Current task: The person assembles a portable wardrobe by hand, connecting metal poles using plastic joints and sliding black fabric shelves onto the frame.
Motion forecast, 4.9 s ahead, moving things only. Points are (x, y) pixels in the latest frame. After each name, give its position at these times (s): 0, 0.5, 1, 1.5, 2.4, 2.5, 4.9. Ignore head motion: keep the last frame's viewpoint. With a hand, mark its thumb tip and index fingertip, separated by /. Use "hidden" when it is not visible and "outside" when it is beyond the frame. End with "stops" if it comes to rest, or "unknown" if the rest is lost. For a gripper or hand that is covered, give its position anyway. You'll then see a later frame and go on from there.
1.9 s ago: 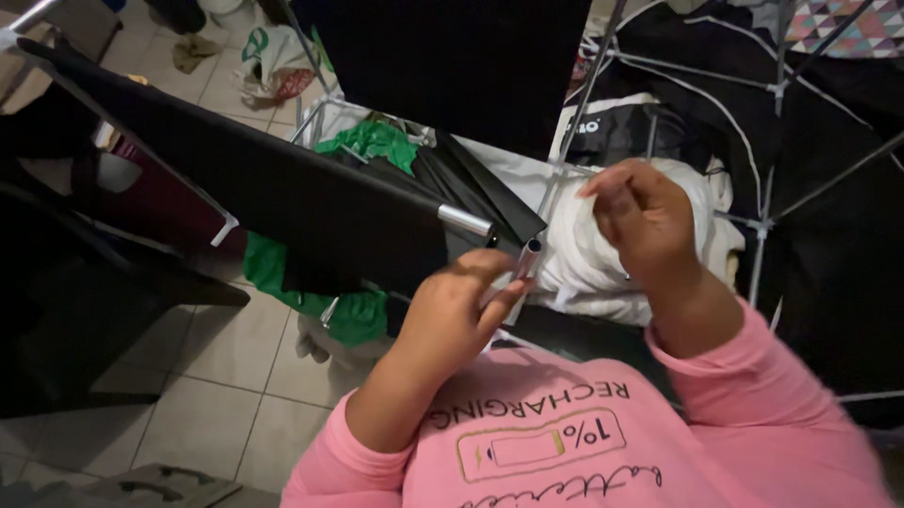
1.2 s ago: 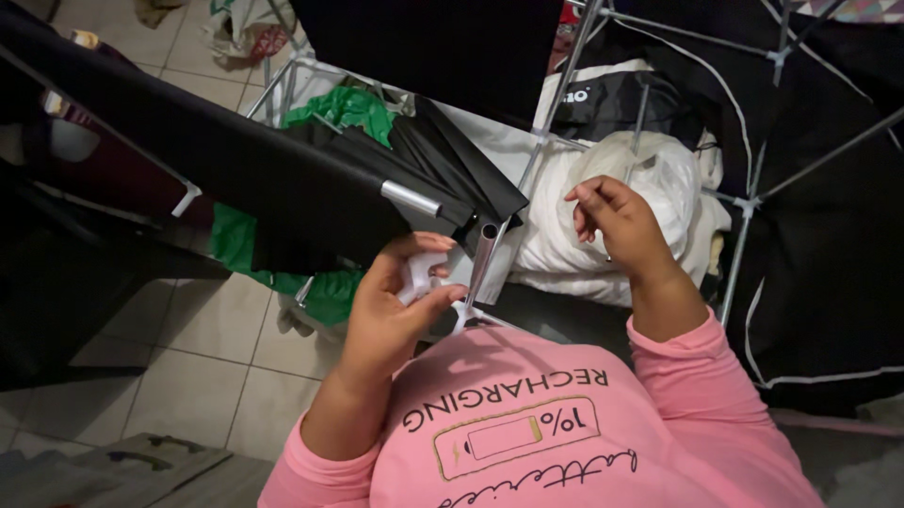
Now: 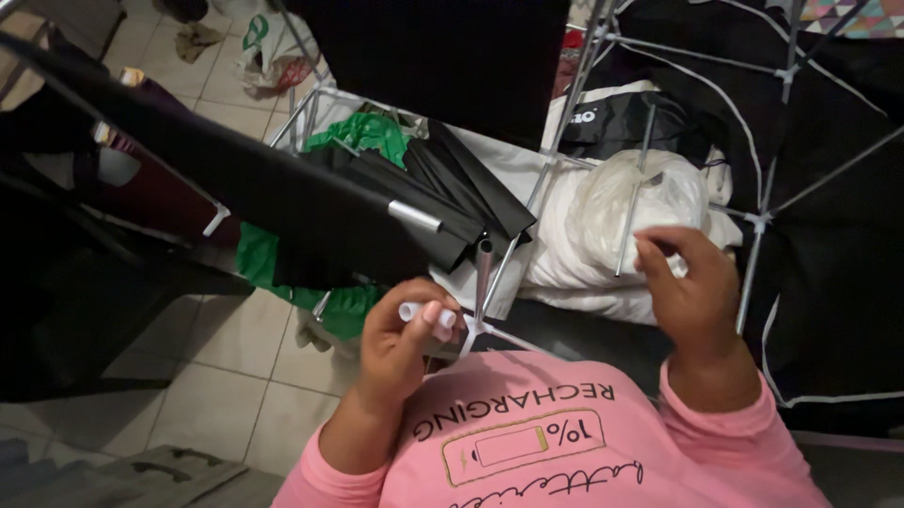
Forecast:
white plastic connector: (428, 316) (425, 319) (325, 373) (295, 432) (381, 426) (402, 421) (436, 406)
left hand: (435, 306)/(450, 302) (432, 310)/(446, 305) (326, 364)/(339, 352) (290, 421)/(300, 414) (375, 419)/(383, 415) (399, 413)/(406, 411) (433, 399)/(446, 401)
right hand: (639, 243)/(642, 235) (685, 293)/(695, 285) (564, 326)/(565, 311) (472, 407)/(475, 394) (521, 349)/(520, 342) (508, 337)/(505, 331) unknown

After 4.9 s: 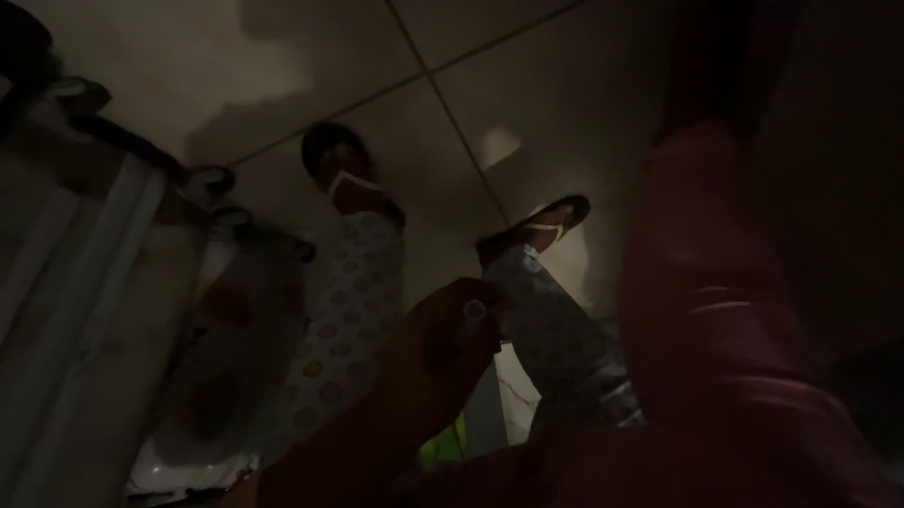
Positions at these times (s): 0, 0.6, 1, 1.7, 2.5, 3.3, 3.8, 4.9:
white plastic connector: (476, 312) (495, 309) (519, 360) (425, 423) (362, 212) hidden hidden (476, 188)
white plastic connector: hidden hidden hidden (600, 345) (565, 335) (485, 347) (531, 325) (545, 349)
left hand: (488, 307)/(505, 306) (513, 302)/(519, 303) (552, 368)/(557, 349) (455, 439)/(438, 358) (342, 213)/(344, 198) (348, 171)/(339, 154) (317, 134)/(294, 103) (462, 165)/(482, 161)

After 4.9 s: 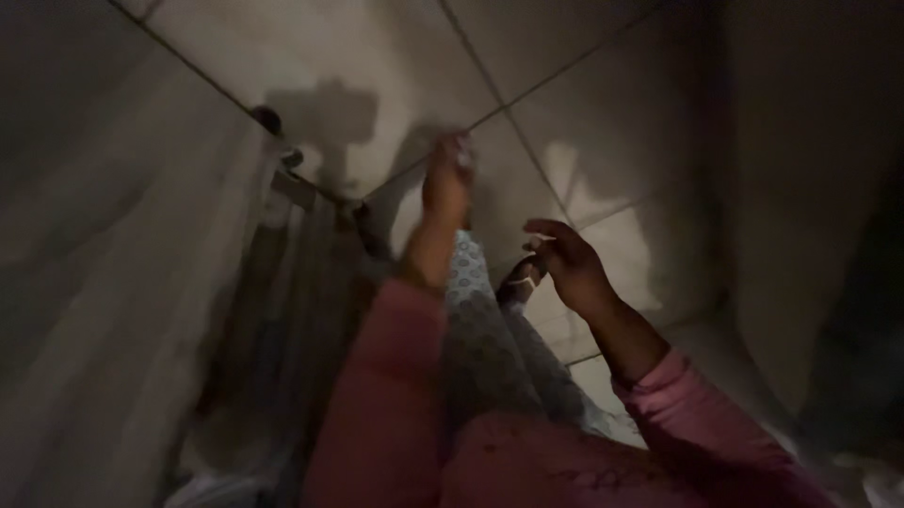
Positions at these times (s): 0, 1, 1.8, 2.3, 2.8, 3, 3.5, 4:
white plastic connector: (463, 152) (687, 400) outside hidden hidden hidden hidden hidden
white plastic connector: (541, 240) outside outside outside hidden hidden hidden hidden
left hand: (447, 138)/(461, 134) (741, 400)/(722, 356) outside unknown
right hand: (535, 245)/(532, 224) outside outside outside unknown

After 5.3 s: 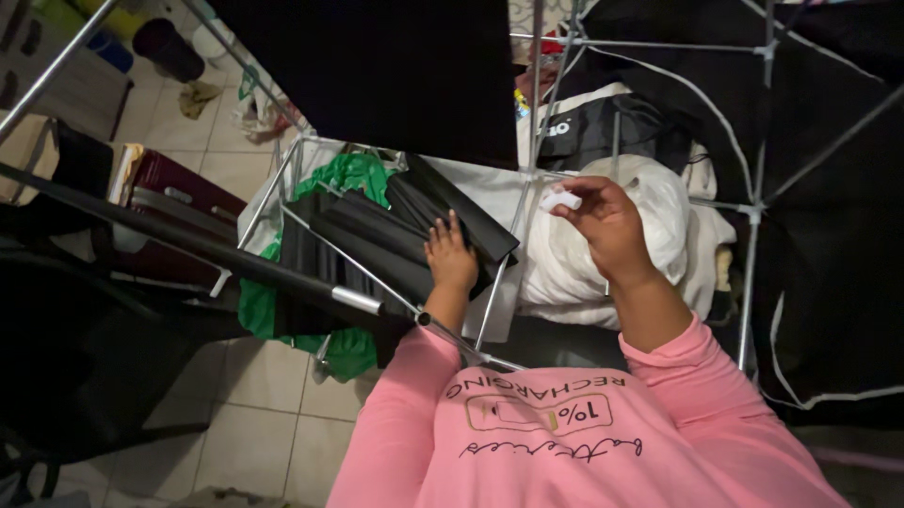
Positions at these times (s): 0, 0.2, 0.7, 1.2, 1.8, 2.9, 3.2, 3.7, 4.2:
white plastic connector: (561, 199) (576, 197) (607, 142) (574, 23) hidden hidden hidden hidden hidden
black fabric shelf with poles: (381, 73) (381, 73) (381, 73) (381, 73) (340, 37) (370, 37) (331, 33) (362, 11) (384, 7)
long metal pole: hidden hidden hidden outside (761, 13) (778, 28) (827, 14) (770, 23) (816, 24)
left hand: (473, 247)/(449, 213) (471, 234)/(441, 203) (488, 166)/(483, 148) (532, 150)/(511, 117) (540, 24)/outside (571, 24)/(569, 7) outside outside outside
right hand: (563, 212)/(571, 188) (577, 209)/(583, 184) (619, 128)/(616, 123) (561, 34)/(564, 16) outside/(599, 1) (586, 36)/(595, 15) (622, 13)/outside (607, 14)/outside (553, 5)/outside

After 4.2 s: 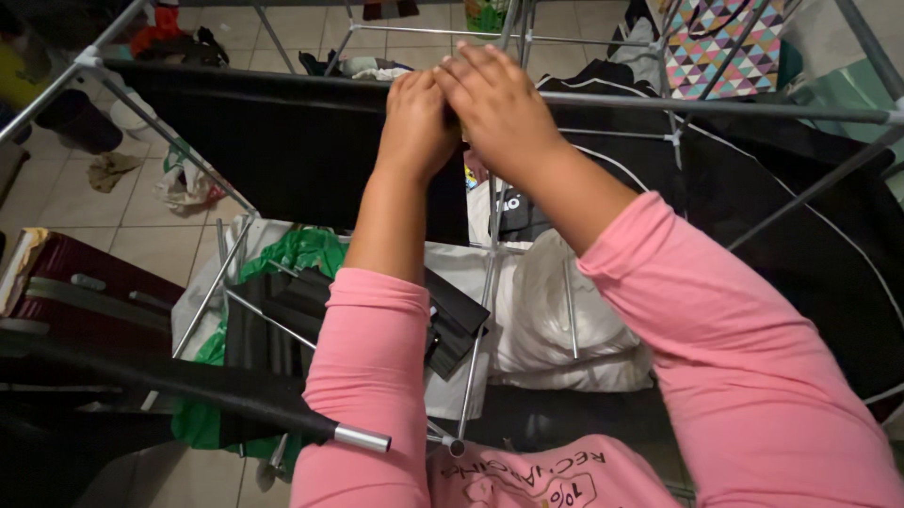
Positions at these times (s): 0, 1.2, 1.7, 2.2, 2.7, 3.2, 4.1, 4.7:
black fabric shelf with poles: (297, 148) (216, 155) (217, 149) (235, 155) (209, 174) (212, 167) (306, 198) (306, 198)
long metal pole: (685, 106) (614, 86) (631, 113) (644, 124) (635, 106) (629, 77) hidden hidden
translucent white plastic bag: (572, 296) (572, 296) (572, 296) (572, 296) (572, 296) (572, 296) (562, 255) (521, 276)
thin metal rod: (569, 289) (569, 289) (569, 289) (569, 289) (569, 289) (569, 289) (558, 229) (510, 196)
left hand: (454, 106)/(456, 84) (407, 90)/(395, 78) (408, 75)/(398, 89) (412, 82)/(402, 97) (364, 110)/(360, 108) (383, 115)/(350, 77) (472, 227)/(465, 222) (423, 298)/(411, 288)
right hand: (460, 114)/(441, 67) (422, 93)/(428, 77) (436, 111)/(444, 95) (444, 122)/(449, 103) (421, 118)/(435, 95) (468, 109)/(468, 77) (562, 270)/(557, 237) (550, 282)/(534, 265)

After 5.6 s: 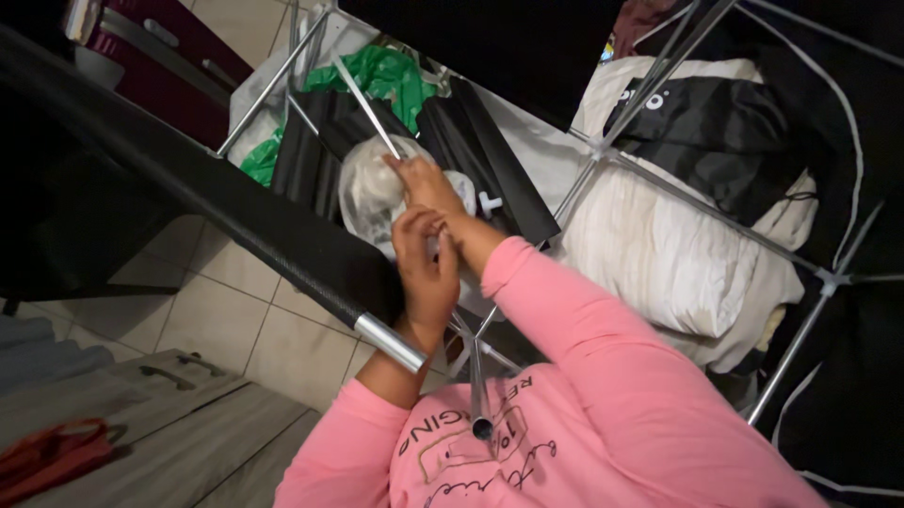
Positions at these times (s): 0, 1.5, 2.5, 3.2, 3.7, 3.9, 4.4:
translucent white plastic bag: (388, 195) (507, 250) stops
thin metal rod: (371, 116) (550, 218) stops
left hand: (445, 231)/(440, 214) (633, 207)/(634, 183) (666, 235)/(654, 229) (652, 270)/(641, 266) stops
right hand: (411, 188)/(393, 158) (669, 216)/(680, 215) (669, 258)/(674, 260) (649, 291)/(659, 291) stops

